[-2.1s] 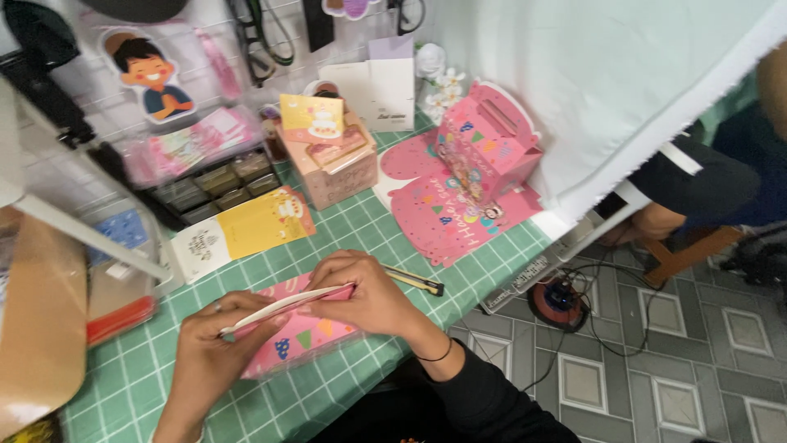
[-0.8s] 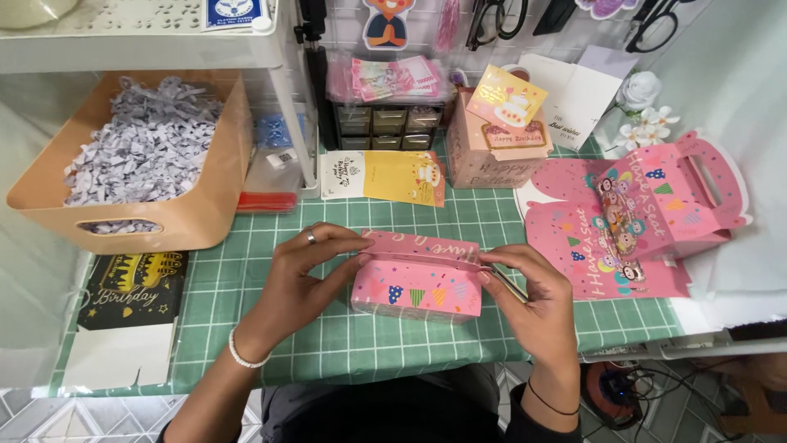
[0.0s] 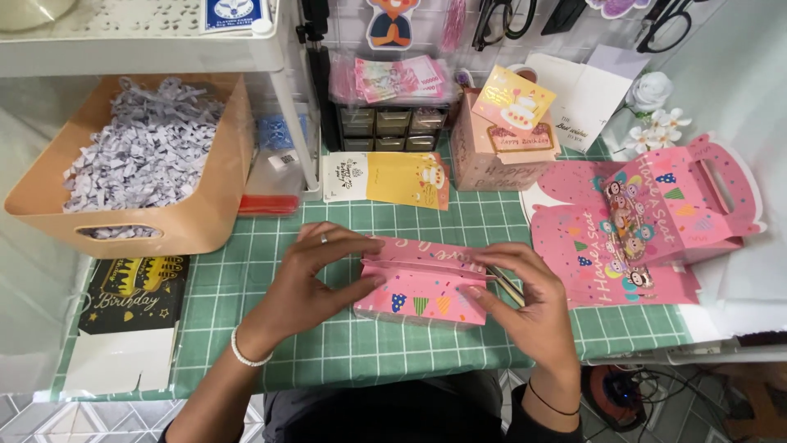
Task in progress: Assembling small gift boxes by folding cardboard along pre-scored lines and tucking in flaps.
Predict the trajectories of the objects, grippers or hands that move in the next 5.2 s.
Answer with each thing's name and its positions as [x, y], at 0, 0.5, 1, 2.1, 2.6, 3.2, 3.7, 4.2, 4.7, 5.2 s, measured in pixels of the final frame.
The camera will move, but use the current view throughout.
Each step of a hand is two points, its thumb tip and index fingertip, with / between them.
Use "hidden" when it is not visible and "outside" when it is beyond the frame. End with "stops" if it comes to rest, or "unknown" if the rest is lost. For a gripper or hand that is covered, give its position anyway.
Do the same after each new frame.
left hand: [384, 283]/[384, 251] [399, 279]/[404, 263] [406, 283]/[411, 266] [401, 270]/[405, 261] [393, 262]/[401, 261] [389, 265]/[396, 263] [398, 272]/[395, 269] [407, 277]/[413, 269] [414, 282]/[421, 268] [401, 278]/[409, 277]
right hand: [472, 288]/[476, 259] [444, 288]/[446, 265] [438, 292]/[442, 265] [458, 277]/[459, 270] [456, 279]/[457, 271] [459, 264]/[450, 254] [451, 270]/[439, 257] [452, 273]/[431, 260] [432, 279]/[420, 250] [436, 273]/[422, 267]

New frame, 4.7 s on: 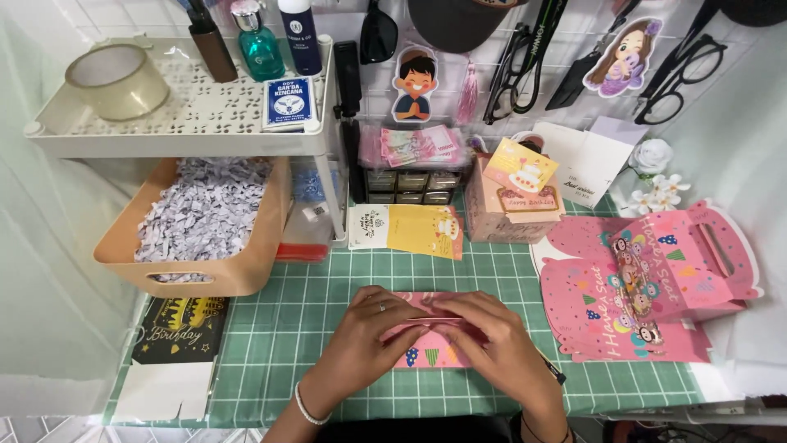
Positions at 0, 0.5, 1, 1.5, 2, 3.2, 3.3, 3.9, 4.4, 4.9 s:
left hand: [425, 330]/[432, 318] [414, 326]/[421, 326] [416, 331]/[419, 320] [414, 325]/[415, 315] [404, 323]/[407, 315] [413, 326]/[412, 314] [406, 321]/[409, 319] [402, 327]/[406, 318] [401, 327]/[405, 313] [387, 325]/[395, 316]
right hand: [441, 329]/[431, 302] [445, 323]/[433, 317] [444, 324]/[432, 316] [449, 324]/[435, 313] [451, 322]/[438, 311] [451, 321]/[437, 309] [453, 321]/[441, 308] [462, 323]/[447, 316] [461, 322]/[449, 318] [460, 325]/[453, 310]

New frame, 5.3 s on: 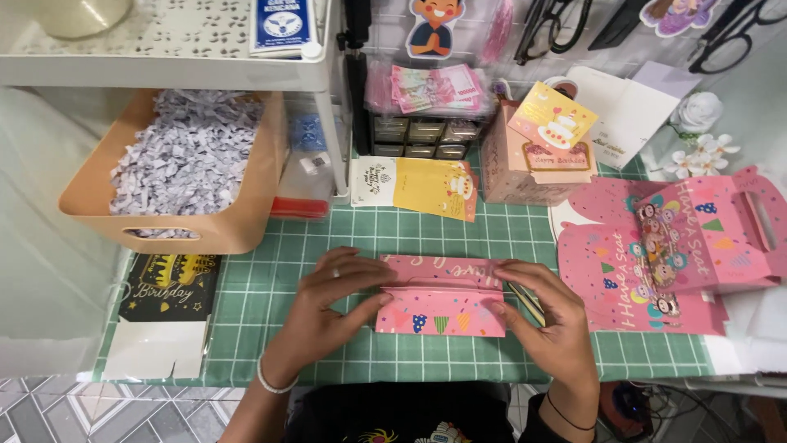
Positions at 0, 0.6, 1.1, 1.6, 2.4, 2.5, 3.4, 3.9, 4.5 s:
pink patterned gift box: [441, 295] [442, 297] [442, 296] [445, 291] [417, 312] [422, 309] [438, 290] [430, 266] [427, 268]
left hand: [392, 300]/[395, 282] [381, 293]/[386, 292] [390, 331]/[378, 257] [408, 333]/[393, 244] [376, 362]/[355, 272] [384, 358]/[369, 279] [394, 315]/[394, 243] [388, 309]/[384, 237] [384, 266]/[396, 259]
right hand: [493, 304]/[495, 276] [503, 298]/[496, 290] [497, 322]/[513, 267] [478, 336]/[510, 248] [461, 348]/[483, 260] [465, 344]/[488, 260] [473, 342]/[505, 249] [489, 271]/[479, 250] [477, 268]/[475, 254]

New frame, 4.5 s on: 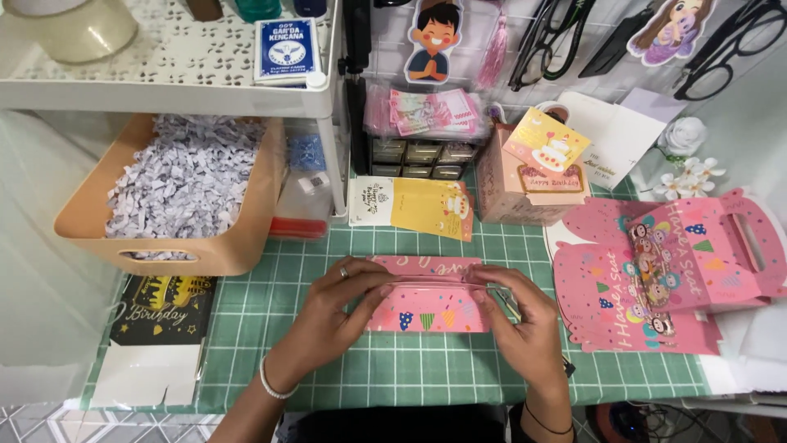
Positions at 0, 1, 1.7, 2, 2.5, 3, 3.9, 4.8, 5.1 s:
left hand: [384, 291]/[395, 283] [406, 286]/[424, 273] [420, 285]/[430, 282] [426, 295]/[438, 283] [420, 294]/[430, 289] [417, 290]/[426, 286] [405, 295]/[398, 265] [388, 290]/[393, 286] [385, 291]/[390, 285]
right hand: [476, 293]/[473, 278] [465, 287]/[456, 275] [448, 291]/[441, 268] [448, 290]/[438, 280] [455, 291]/[443, 280] [476, 286]/[461, 275] [470, 291]/[465, 284] [476, 291]/[474, 287] [460, 302]/[463, 280]

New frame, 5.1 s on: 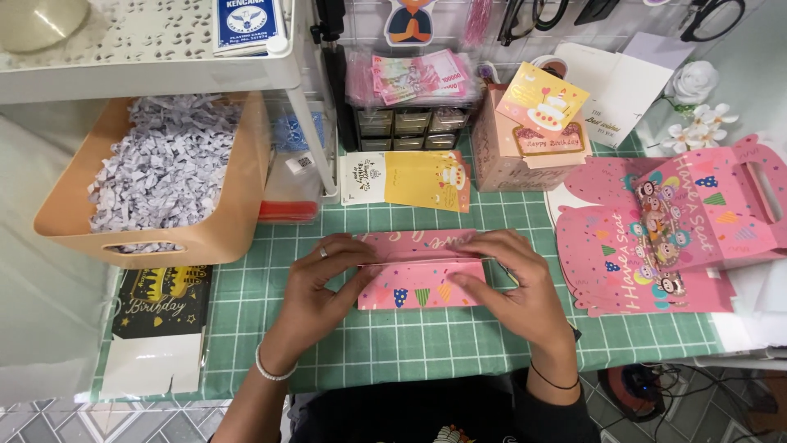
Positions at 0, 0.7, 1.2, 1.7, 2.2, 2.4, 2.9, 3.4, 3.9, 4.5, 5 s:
clear plastic sleeve pack with red strip: [290, 185] [290, 185] [290, 185] [289, 180] [294, 179] [288, 172] [292, 180] [289, 199] [284, 195] [256, 228] [319, 236]
left hand: [376, 269]/[380, 262] [361, 269]/[367, 257] [287, 222]/[303, 214] [268, 205]/[288, 181] [269, 194]/[275, 174] [266, 196]/[280, 204] [284, 192]/[291, 195] [289, 227]/[302, 222] [294, 222]/[293, 222] [198, 276]/[209, 259] [216, 224]/[204, 207]
right hand: [454, 275]/[456, 252] [428, 284]/[430, 248] [432, 282]/[442, 242] [445, 275]/[457, 243] [451, 276]/[461, 247] [450, 276]/[460, 248] [451, 278]/[459, 249] [454, 274]/[460, 251] [452, 275]/[460, 245] [457, 286]/[498, 234] [456, 262]/[497, 193]

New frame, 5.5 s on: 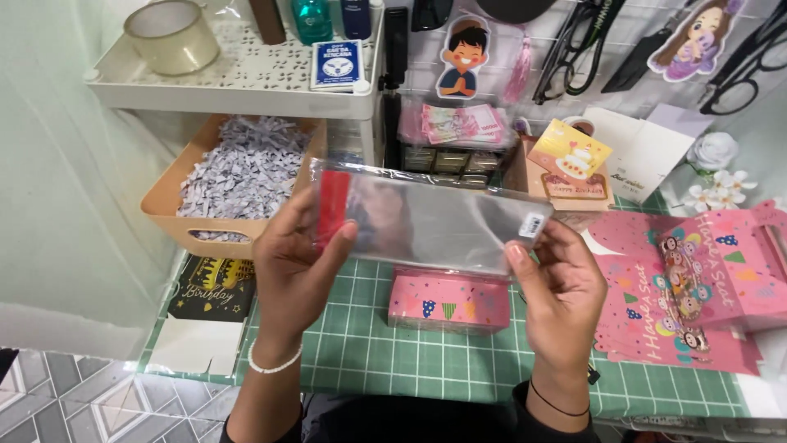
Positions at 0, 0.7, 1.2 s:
clear plastic sleeve pack with red strip: [428, 221] [469, 228] [397, 225]
left hand: [355, 230]/[332, 185] [368, 221]/[383, 210] [321, 196]/[408, 173]
right hand: [514, 251]/[536, 221] [541, 256]/[557, 250] [450, 311]/[436, 305]

